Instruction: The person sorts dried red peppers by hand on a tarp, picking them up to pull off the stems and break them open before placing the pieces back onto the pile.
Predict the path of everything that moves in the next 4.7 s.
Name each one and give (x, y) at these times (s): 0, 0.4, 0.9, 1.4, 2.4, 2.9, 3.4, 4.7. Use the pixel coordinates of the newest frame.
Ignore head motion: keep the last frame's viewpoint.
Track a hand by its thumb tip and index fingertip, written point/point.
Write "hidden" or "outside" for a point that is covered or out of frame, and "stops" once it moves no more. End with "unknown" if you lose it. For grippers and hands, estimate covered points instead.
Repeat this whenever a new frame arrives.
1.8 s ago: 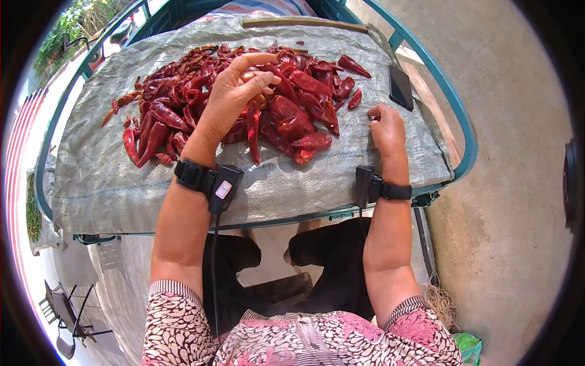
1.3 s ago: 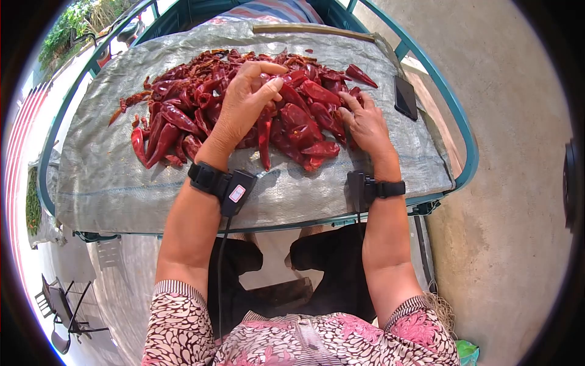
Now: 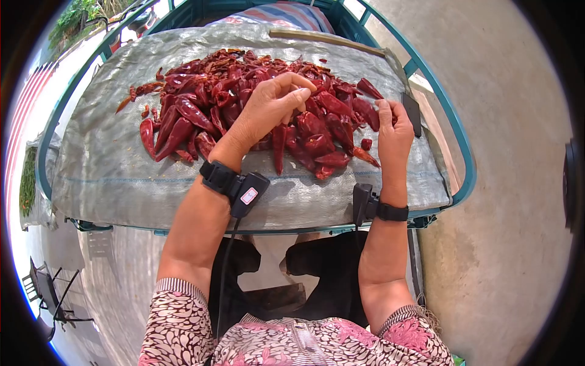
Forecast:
wrinkled dried red pepper: hidden hidden (346, 89) (313, 85) (338, 96) (330, 112) stops
left hand: (306, 91)/(314, 90) (302, 85)/(309, 88) (304, 89)/(306, 92) (313, 89)/(316, 77) (318, 98)/(318, 80) (307, 96)/(311, 95) (309, 93)/(312, 79) (295, 82)/(299, 71)
right hand: (382, 102)/(378, 104) (375, 98)/(371, 104) (341, 99)/(359, 90) (328, 95)/(326, 72) (345, 86)/(346, 78) (357, 106)/(368, 99) (365, 83)/(361, 79) (361, 76)/(357, 72)

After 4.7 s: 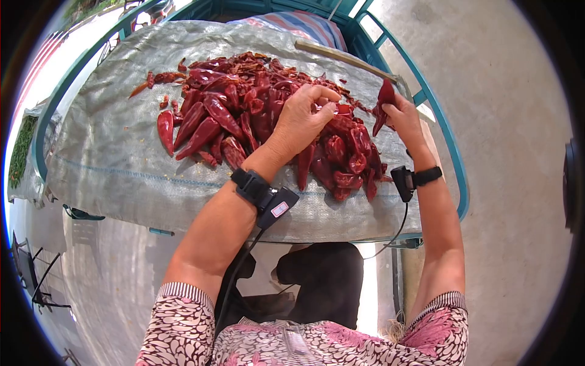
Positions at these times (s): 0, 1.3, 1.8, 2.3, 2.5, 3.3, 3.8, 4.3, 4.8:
pointed dark red pepper: hidden hidden (380, 112) (382, 106) (379, 101) (389, 141) (396, 147) stops
slender dark red pepper: (384, 102) (364, 127) (371, 134) (371, 134) (371, 134) (371, 134) hidden hidden hidden
bright red dried pepper: hidden hidden hidden hidden hidden hidden hidden (400, 131) (361, 134)
left hand: (332, 105)/(336, 94) (354, 122)/(357, 111) (338, 108)/(335, 110) (338, 106)/(333, 109) (343, 113)/(339, 102) (333, 106)/(331, 107) (319, 104)/(313, 91) (333, 100)/(334, 90) (355, 128)/(355, 110)
right hand: (383, 105)/(379, 100) (372, 129)/(377, 114) (384, 113)/(385, 109) (381, 113)/(385, 109) (380, 110)/(380, 104) (399, 144)/(403, 136) (344, 155)/(357, 136) (393, 139)/(407, 131) (360, 148)/(369, 131)

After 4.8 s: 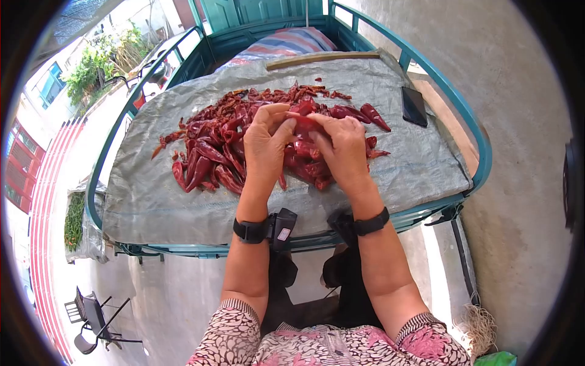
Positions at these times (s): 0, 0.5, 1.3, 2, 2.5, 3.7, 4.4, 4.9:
dark red dried pepper: hidden hidden hidden hidden hidden (336, 129) (369, 121) (371, 119)
left hand: (292, 122)/(287, 106) (297, 156)/(297, 142) (314, 161)/(309, 149) (312, 140)/(309, 135) (313, 141)/(320, 136) (312, 132)/(304, 117) (325, 176)/(314, 162) (315, 141)/(317, 133)
right hand: (311, 135)/(312, 117) (338, 126)/(341, 115) (354, 124)/(361, 114) (354, 126)/(358, 112) (348, 132)/(351, 118) (339, 143)/(346, 121) (369, 132)/(380, 119) (339, 145)/(334, 127)

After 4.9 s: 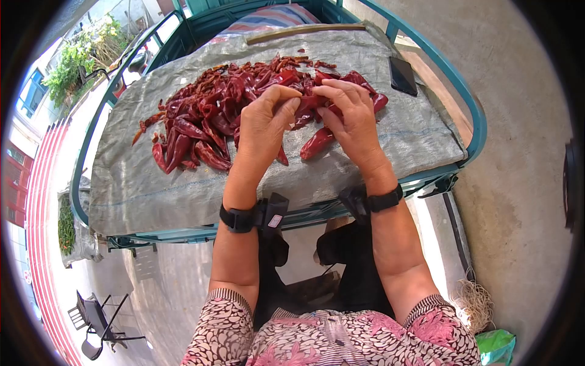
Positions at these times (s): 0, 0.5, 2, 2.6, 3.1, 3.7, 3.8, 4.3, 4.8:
broad dried red pepper: (317, 143) (322, 138) (319, 102) (334, 97) hidden hidden hidden hidden hidden
tapered bright red pepper: hidden hidden hidden hidden hidden (298, 110) (303, 113) (302, 122) (302, 122)
left hand: (298, 106)/(300, 98) (320, 149)/(317, 123) (303, 121)/(299, 99) (303, 125)/(305, 114) (291, 111)/(286, 100) (283, 96)/(285, 97) (290, 102)/(291, 101) (297, 107)/(292, 95) (285, 105)/(279, 87)
right hand: (324, 110)/(318, 90) (355, 93)/(363, 86) (327, 102)/(329, 94) (335, 99)/(330, 77) (321, 95)/(319, 76) (321, 102)/(323, 89) (331, 99)/(337, 87) (317, 107)/(329, 85) (308, 107)/(313, 97)

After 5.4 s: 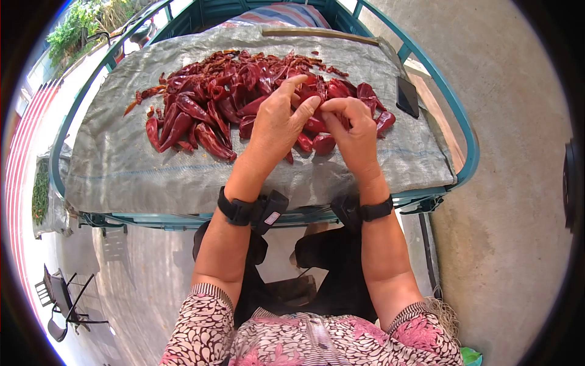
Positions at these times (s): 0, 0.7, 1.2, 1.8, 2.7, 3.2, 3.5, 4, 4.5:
orange-tipped red pepper: hidden hidden (305, 109) (268, 104) hidden hidden hidden hidden hidden
flat dark red pepper: hidden hidden hidden hidden (266, 103) (277, 108) (283, 111) hidden hidden
left hand: (311, 97)/(308, 87) (315, 118)/(315, 96) (281, 101)/(284, 98) (266, 124)/(250, 105) (246, 92)/(243, 84) (290, 127)/(277, 104) (278, 100)/(275, 90) (290, 130)/(297, 114) (285, 97)/(287, 95)
right hand: (327, 113)/(329, 105) (341, 127)/(352, 118) (317, 117)/(323, 113) (335, 105)/(339, 93) (281, 116)/(290, 100) (315, 112)/(315, 103) (296, 125)/(302, 106) (347, 107)/(351, 98) (321, 112)/(326, 99)

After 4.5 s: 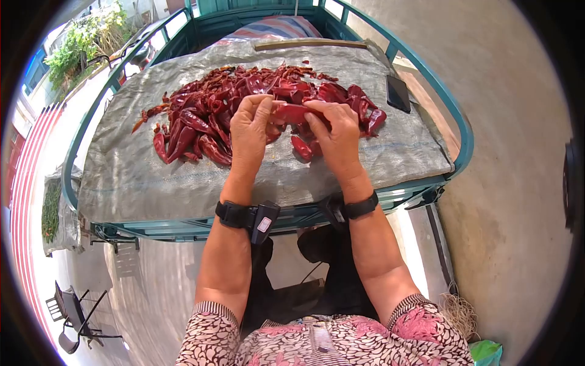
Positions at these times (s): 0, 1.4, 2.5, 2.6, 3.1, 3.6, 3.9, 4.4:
orange-tipped red pepper: hidden (266, 114) (260, 97) (257, 89) (277, 92) hidden hidden hidden
glossy dried red pepper: (292, 113) (328, 93) hidden hidden hidden hidden hidden hidden
left hand: (276, 104)/(278, 102) (254, 109)/(254, 105) (268, 124)/(259, 107) (266, 115)/(258, 98) (258, 113)/(265, 106) (276, 114)/(268, 101) (270, 110)/(263, 109) (281, 105)/(278, 102)
right hand: (309, 114)/(313, 102) (336, 107)/(336, 97) (326, 96)/(320, 89) (316, 95)/(313, 86) (277, 105)/(281, 90) (333, 94)/(342, 79) (326, 93)/(331, 79) (292, 100)/(299, 84)

